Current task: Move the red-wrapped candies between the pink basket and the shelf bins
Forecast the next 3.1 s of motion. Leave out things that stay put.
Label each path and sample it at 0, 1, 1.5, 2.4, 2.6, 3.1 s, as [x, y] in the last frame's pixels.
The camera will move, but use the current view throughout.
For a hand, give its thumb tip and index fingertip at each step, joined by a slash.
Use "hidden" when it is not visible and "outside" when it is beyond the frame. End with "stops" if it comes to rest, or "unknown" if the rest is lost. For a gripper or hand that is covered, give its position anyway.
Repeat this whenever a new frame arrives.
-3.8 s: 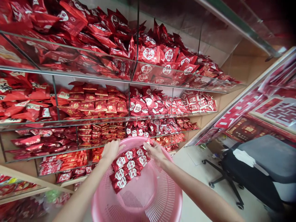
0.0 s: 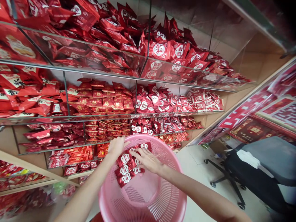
pink plastic basket: [142, 183] [142, 177] [144, 179] [144, 178] [144, 178] [143, 176]
red-wrapped candy: hidden [156, 127] [156, 136] hidden hidden hidden
right hand: [139, 166]/[130, 151] [156, 126]/[157, 127] [159, 134]/[157, 133] [139, 151]/[135, 138] [136, 151]/[132, 140] [150, 126]/[152, 121]

